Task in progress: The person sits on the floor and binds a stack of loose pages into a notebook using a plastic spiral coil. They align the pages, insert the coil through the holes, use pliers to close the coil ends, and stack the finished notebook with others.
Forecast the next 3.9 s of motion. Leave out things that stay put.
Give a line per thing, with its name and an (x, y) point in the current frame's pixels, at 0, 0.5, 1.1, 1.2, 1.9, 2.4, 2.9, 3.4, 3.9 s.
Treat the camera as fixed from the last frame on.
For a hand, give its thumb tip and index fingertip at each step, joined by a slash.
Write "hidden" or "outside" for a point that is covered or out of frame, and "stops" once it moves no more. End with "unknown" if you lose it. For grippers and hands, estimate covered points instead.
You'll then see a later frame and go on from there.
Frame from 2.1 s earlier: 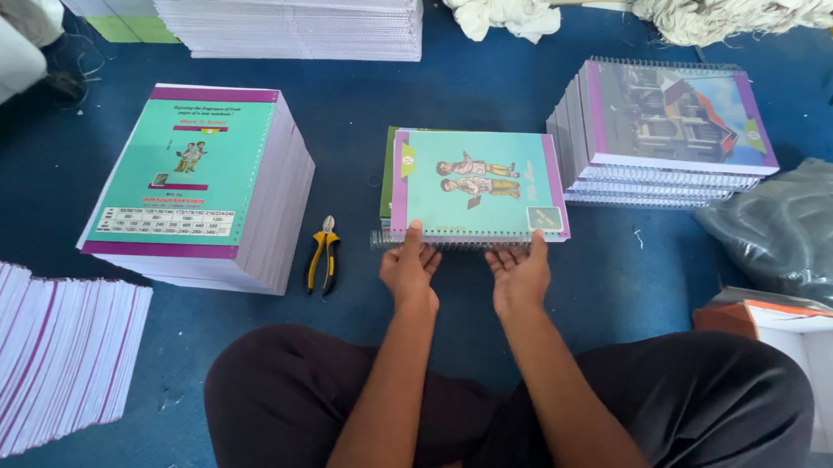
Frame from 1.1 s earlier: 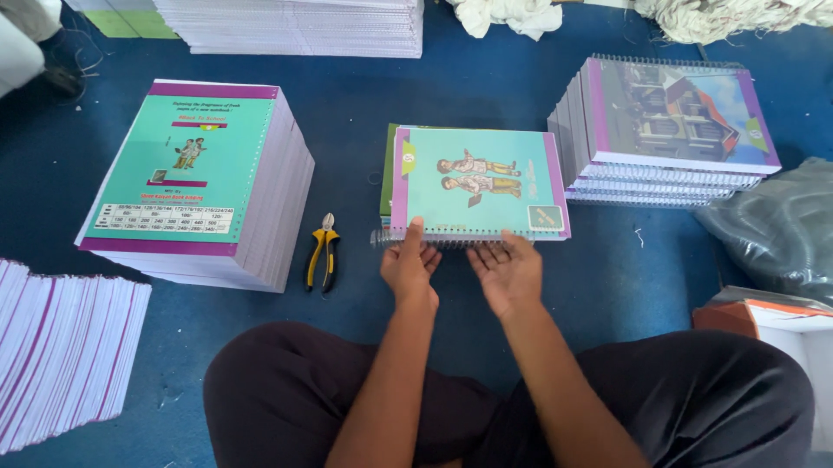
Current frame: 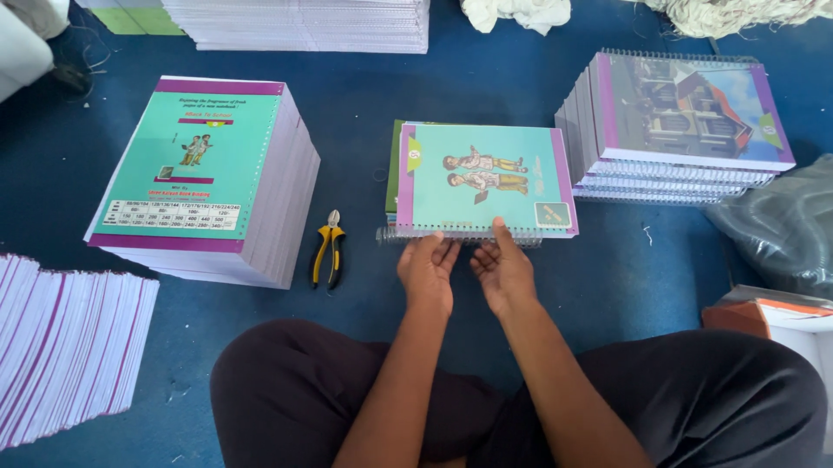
left hand: (437, 233)/(432, 224) (415, 227)/(422, 225) (414, 222)/(422, 227) (420, 229)/(418, 223) (415, 225)/(417, 222) (424, 220)/(422, 238) (426, 224)/(425, 230) (447, 230)/(439, 225) (441, 226)/(435, 224)
right hand: (499, 223)/(491, 236) (495, 226)/(495, 232) (501, 233)/(506, 229) (500, 228)/(505, 230) (513, 228)/(511, 230) (553, 228)/(533, 227) (551, 223)/(521, 235) (526, 223)/(517, 236) (544, 226)/(525, 231)

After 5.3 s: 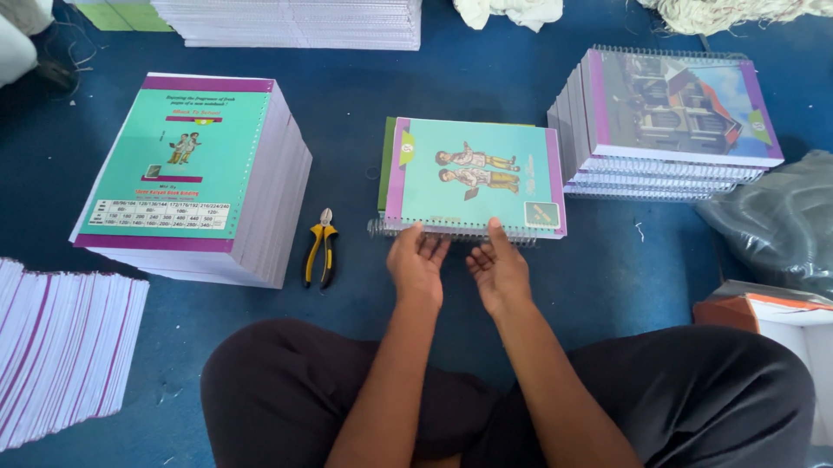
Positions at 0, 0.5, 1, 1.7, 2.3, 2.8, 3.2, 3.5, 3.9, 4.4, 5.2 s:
left hand: (416, 223)/(419, 218) (411, 219)/(419, 225) (416, 214)/(415, 232) (409, 213)/(414, 232) (412, 213)/(410, 236) (427, 217)/(426, 235) (420, 219)/(424, 231) (424, 222)/(424, 218) (429, 219)/(436, 221) (446, 222)/(449, 232) (418, 221)/(420, 225)
right hand: (495, 222)/(489, 236) (503, 228)/(502, 228) (506, 229)/(509, 223) (499, 233)/(502, 226) (506, 228)/(504, 223) (537, 223)/(513, 230) (547, 222)/(523, 229) (528, 230)/(513, 228) (515, 222)/(508, 231) (499, 233)/(499, 228) (498, 224)/(496, 231)

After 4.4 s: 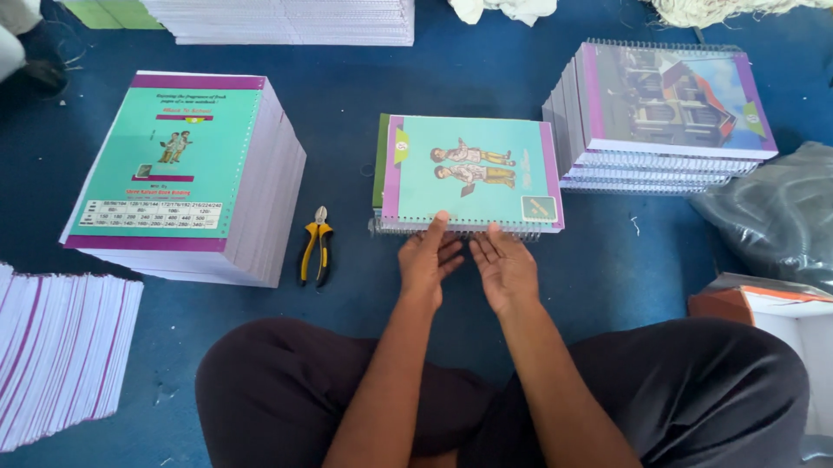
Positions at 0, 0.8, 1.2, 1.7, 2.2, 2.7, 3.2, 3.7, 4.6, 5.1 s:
left hand: (443, 218)/(445, 229) (414, 218)/(417, 222) (414, 214)/(409, 229) (409, 220)/(405, 223) (410, 217)/(408, 215) (421, 213)/(420, 230) (424, 213)/(419, 230) (422, 223)/(416, 215) (455, 221)/(450, 230) (414, 220)/(411, 220)
right hand: (496, 229)/(495, 224) (495, 220)/(492, 226) (503, 227)/(504, 222) (514, 222)/(505, 228) (511, 221)/(511, 225) (516, 228)/(514, 223) (550, 223)/(530, 222) (552, 217)/(522, 226) (489, 231)/(495, 219) (497, 226)/(491, 227)

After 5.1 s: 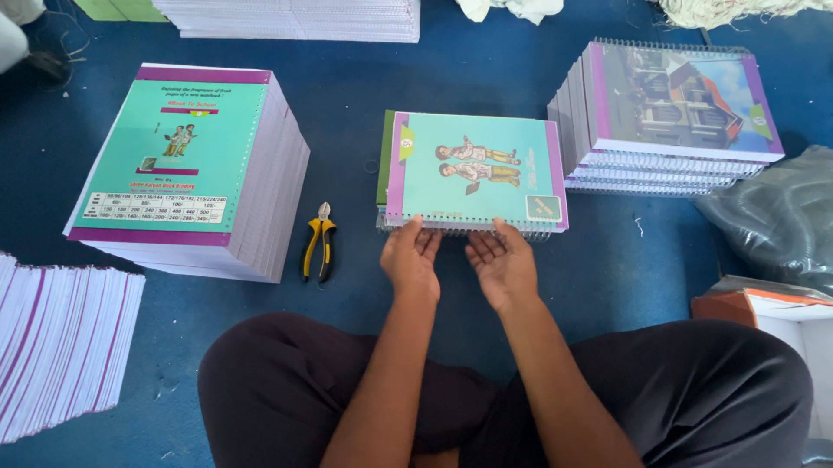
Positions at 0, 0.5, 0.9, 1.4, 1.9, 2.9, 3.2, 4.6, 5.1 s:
left hand: (416, 218)/(414, 218) (415, 220)/(417, 215) (420, 211)/(425, 228) (457, 220)/(449, 225) (419, 223)/(420, 216) (439, 213)/(436, 229) (426, 215)/(429, 219) (423, 221)/(422, 214) (427, 211)/(424, 225)
right hand: (500, 225)/(493, 226) (496, 217)/(493, 229) (505, 228)/(508, 222) (509, 227)/(505, 222) (508, 217)/(501, 228) (559, 231)/(535, 225) (562, 226)/(538, 223) (564, 217)/(538, 219) (526, 226)/(514, 227)

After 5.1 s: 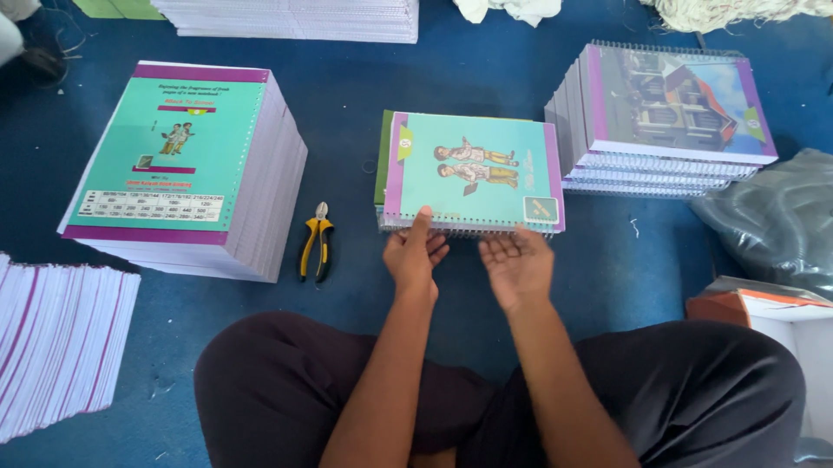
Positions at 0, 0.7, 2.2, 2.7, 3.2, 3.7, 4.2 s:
left hand: (424, 212)/(421, 226) (445, 216)/(439, 226) (416, 210)/(423, 220) (433, 214)/(429, 224) (433, 222)/(427, 216) (426, 211)/(428, 224) (437, 212)/(434, 228)
right hand: (523, 227)/(511, 228) (495, 228)/(496, 219) (498, 226)/(502, 221) (500, 226)/(500, 221) (501, 217)/(498, 228) (508, 226)/(511, 222) (515, 231)/(514, 226)

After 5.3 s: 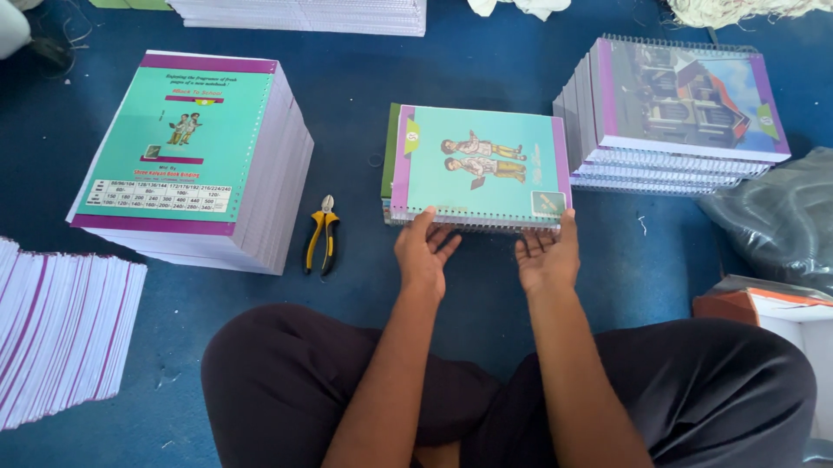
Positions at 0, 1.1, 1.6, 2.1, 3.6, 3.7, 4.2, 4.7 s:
teal and purple notebook: (482, 165) (481, 165) (481, 166) (480, 165) (494, 152) (498, 152) (501, 188) (474, 227)
clear plastic spiral coil: (479, 221) (477, 222) (477, 221) (478, 221) (500, 188) (503, 180) (517, 147) (479, 200)
left hand: (430, 212)/(431, 210) (434, 203)/(434, 211) (451, 209)/(445, 224) (430, 201)/(432, 220) (408, 185)/(414, 163) (418, 191)/(414, 152) (416, 163)/(391, 134) (396, 212)/(380, 187)
right hand: (572, 213)/(549, 219) (530, 217)/(524, 219) (524, 217)/(516, 211) (529, 215)/(514, 218) (590, 200)/(595, 162) (580, 214)/(597, 161) (619, 176)/(628, 148) (562, 224)/(567, 206)

